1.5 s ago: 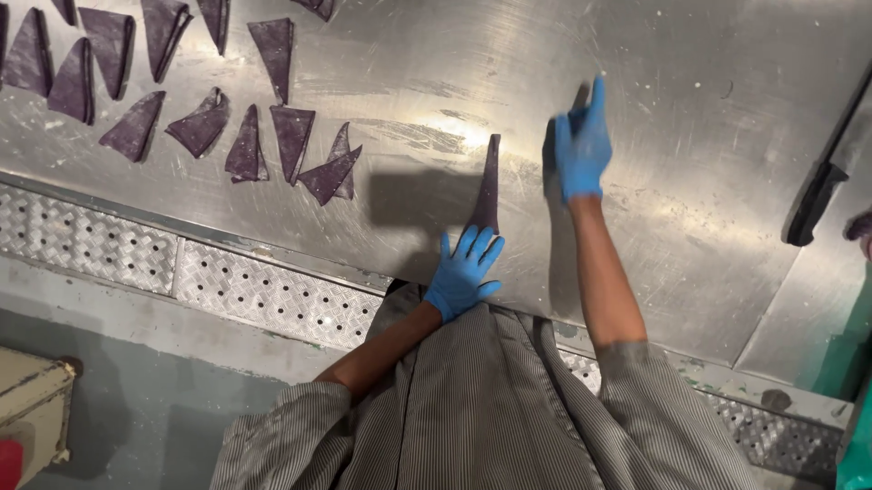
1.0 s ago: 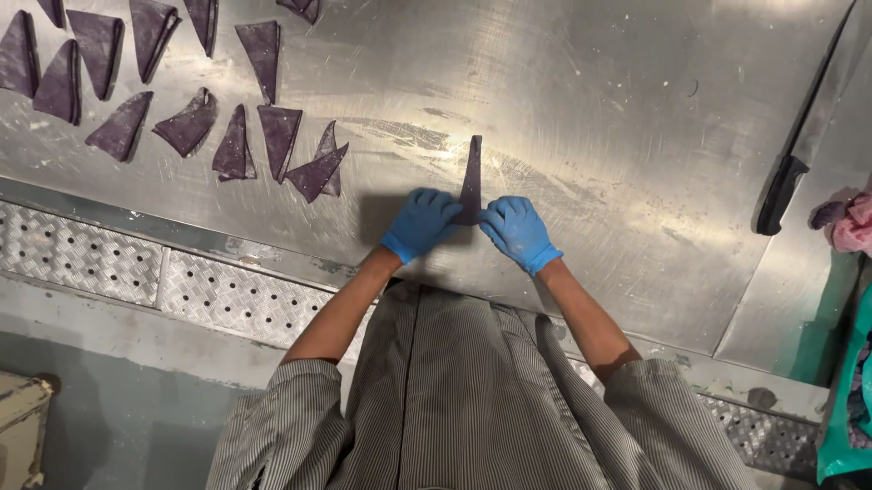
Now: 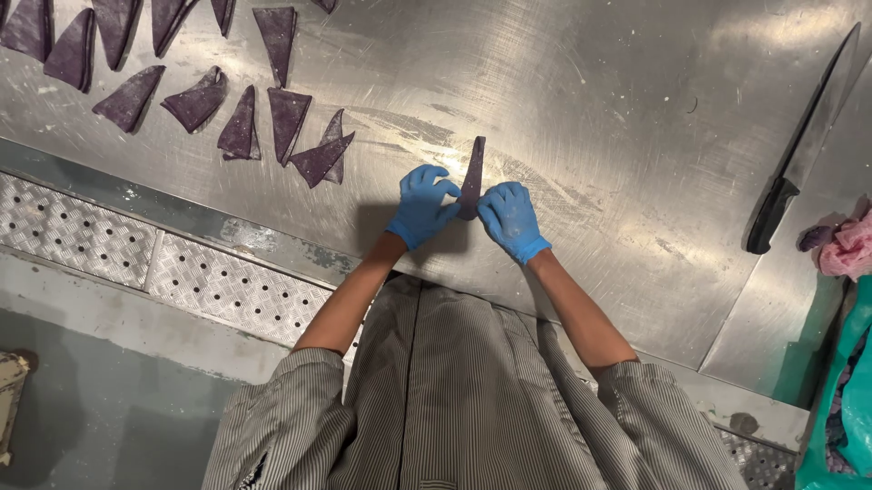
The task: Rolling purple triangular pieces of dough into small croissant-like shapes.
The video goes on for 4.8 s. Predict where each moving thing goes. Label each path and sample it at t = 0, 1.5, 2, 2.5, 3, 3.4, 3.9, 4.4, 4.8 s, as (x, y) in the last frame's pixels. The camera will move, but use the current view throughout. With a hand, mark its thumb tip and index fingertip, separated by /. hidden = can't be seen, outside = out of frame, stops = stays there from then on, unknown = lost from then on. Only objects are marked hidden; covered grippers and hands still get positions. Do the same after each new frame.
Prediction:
purple dough piece: (470, 191) (472, 183) (470, 179) (468, 175) (468, 169) (469, 166) (488, 163) (515, 179) (532, 190)
left hand: (457, 208)/(455, 194) (456, 203)/(458, 189) (454, 208)/(458, 195) (455, 203)/(461, 189) (461, 194)/(466, 178) (462, 186)/(472, 163) (477, 157)/(485, 151) (503, 180)/(514, 164) (521, 200)/(535, 177)
right hand: (480, 208)/(482, 203) (465, 218)/(474, 210) (463, 211)/(466, 196) (460, 208)/(465, 187) (463, 197)/(465, 178) (466, 188)/(472, 169) (486, 172)/(498, 135) (524, 190)/(543, 138) (545, 200)/(562, 152)

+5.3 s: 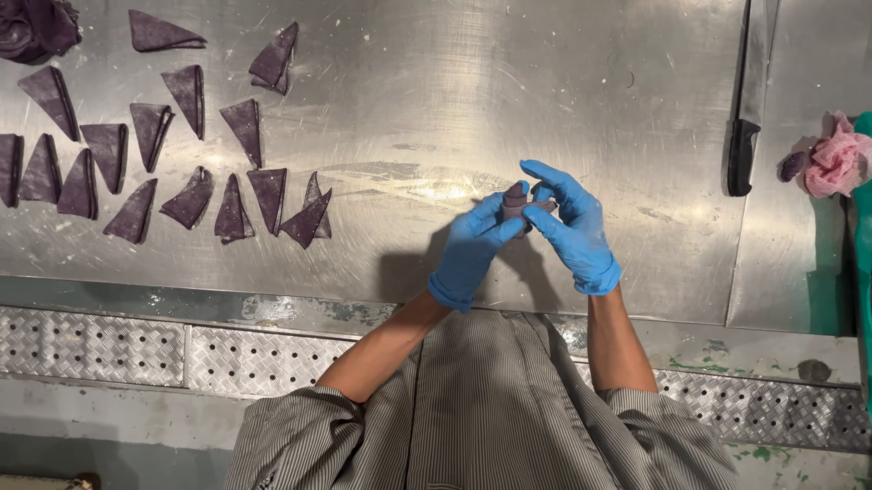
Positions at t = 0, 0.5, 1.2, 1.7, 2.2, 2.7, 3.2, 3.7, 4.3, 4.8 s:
purple dough piece: (515, 208) (529, 212) (540, 217) (720, 246) (823, 257) outside outside hidden hidden hidden
purple dough piece: (307, 222) (307, 222) (307, 222) (307, 222) (307, 222) (307, 222) (307, 222) (307, 222) (309, 247) (395, 271)
left hand: (514, 223)/(521, 194) (519, 223)/(523, 186) (535, 231)/(539, 196) (700, 243)/(720, 216) (815, 244)/(819, 238) (641, 205)/(640, 210) (600, 204)/(603, 208) (378, 246)/(379, 237) (314, 256)/(300, 228) (406, 277)/(407, 260)
right hand: (524, 213)/(528, 168) (538, 215)/(547, 168) (560, 219)/(572, 176) (747, 254)/(742, 209) (816, 271)/(820, 251) outside outside (759, 214)/(753, 214) (487, 246)/(490, 236) (432, 259)/(401, 279)

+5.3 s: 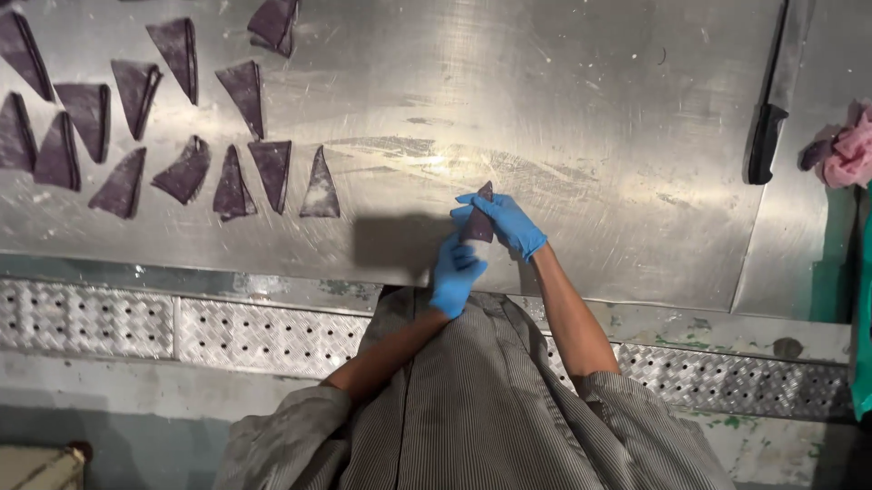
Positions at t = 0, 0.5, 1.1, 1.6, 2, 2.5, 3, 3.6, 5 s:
purple dough piece: (478, 219) (473, 212) (476, 176) (479, 184) (475, 199) (461, 203) (461, 207) (458, 203) (460, 198)
left hand: (472, 254)/(468, 248) (500, 269)/(482, 225) (507, 272)/(491, 228) (511, 270)/(497, 223) (456, 252)/(453, 228) (444, 237)/(444, 225) (454, 226)/(448, 220) (449, 240)/(452, 222) (457, 225)/(459, 208)
right hand: (476, 198)/(460, 200) (468, 195)/(453, 199) (468, 83)/(451, 97) (489, 36)/(478, 37) (492, 253)/(497, 224) (483, 236)/(478, 222) (476, 227)/(480, 219) (470, 243)/(470, 224) (466, 223)/(464, 213)

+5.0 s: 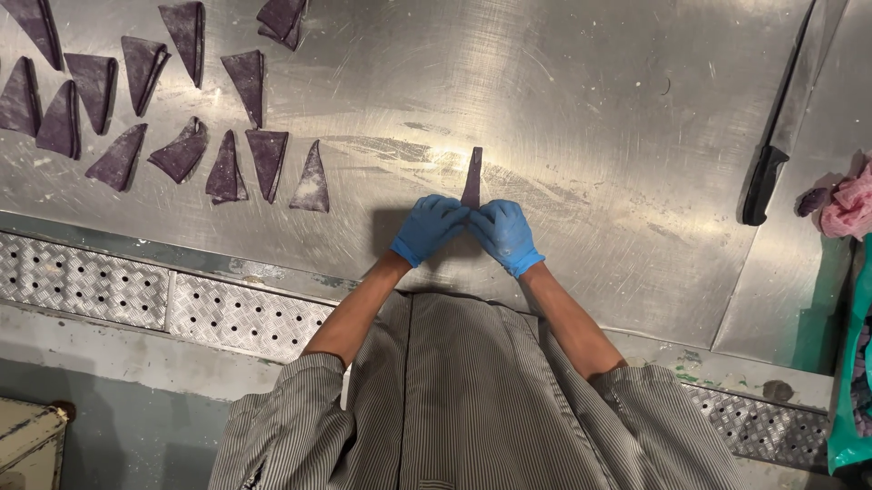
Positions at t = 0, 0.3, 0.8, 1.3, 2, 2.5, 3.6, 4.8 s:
purple dough piece: (471, 197) (471, 195) (470, 190) (475, 182) (502, 186) (535, 201) (554, 213) (556, 209)
left hand: (461, 227)/(465, 210) (464, 221)/(465, 206) (467, 213)/(467, 195) (473, 211)/(477, 186) (500, 210)/(501, 195) (521, 216)/(533, 195) (538, 221)/(549, 195) (541, 221)/(554, 198)
right hand: (471, 226)/(471, 215) (471, 222)/(470, 207) (471, 213)/(471, 198) (476, 210)/(478, 192) (503, 193)/(506, 145) (536, 214)/(539, 162) (566, 218)/(580, 162) (566, 221)/(584, 169)

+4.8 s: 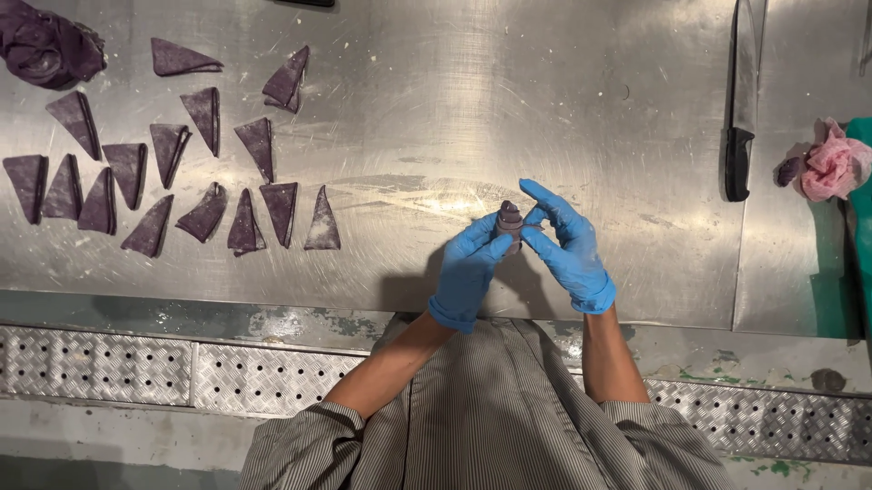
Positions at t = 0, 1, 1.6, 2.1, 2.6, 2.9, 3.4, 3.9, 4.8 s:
purple dough piece: hidden hidden outside outside outside (871, 234) outside outside hidden
purple dough piece: (510, 225) (674, 278) outside outside outside outside outside outside hidden
left hand: (503, 239)/(513, 217) (666, 265)/(685, 244) (607, 250)/(608, 243) (708, 244)/(708, 238) outside (864, 277)/outside outside (819, 246)/(828, 232) (343, 228)/(338, 226)
right hand: (524, 235)/(528, 186) (659, 277)/(659, 275) outside outside outside outside outside outside (501, 220)/(500, 211)

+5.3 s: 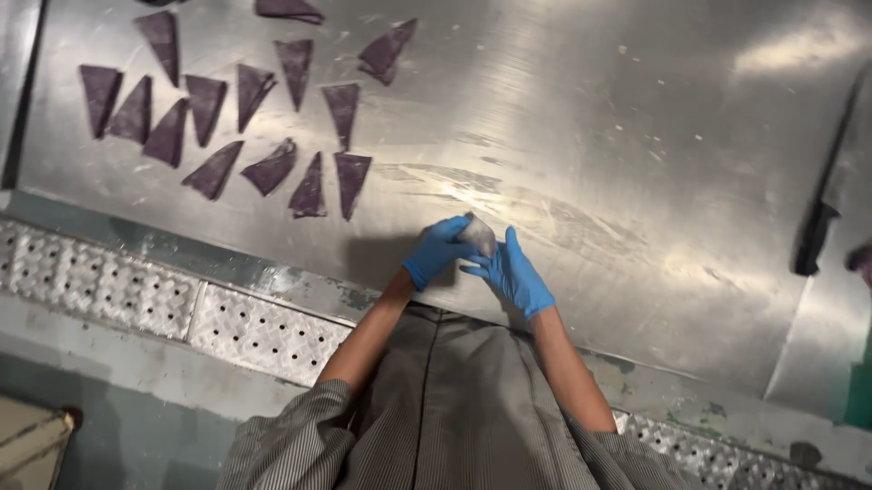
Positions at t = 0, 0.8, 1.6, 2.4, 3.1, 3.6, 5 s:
flour-dusted purple dough piece: (476, 235) (494, 234) (507, 201) (503, 208) (495, 218) (495, 214) (494, 209)
left hand: (474, 247)/(471, 230) (510, 295)/(502, 250) (520, 296)/(510, 250) (487, 277)/(490, 249) (470, 246)/(469, 242) (484, 236)/(477, 225) (483, 236)/(478, 231)
right hand: (507, 229)/(472, 237) (499, 219)/(490, 219) (525, 112)/(515, 117) (524, 221)/(532, 201) (506, 254)/(505, 244) (499, 243)/(503, 234) (492, 241)/(503, 231)

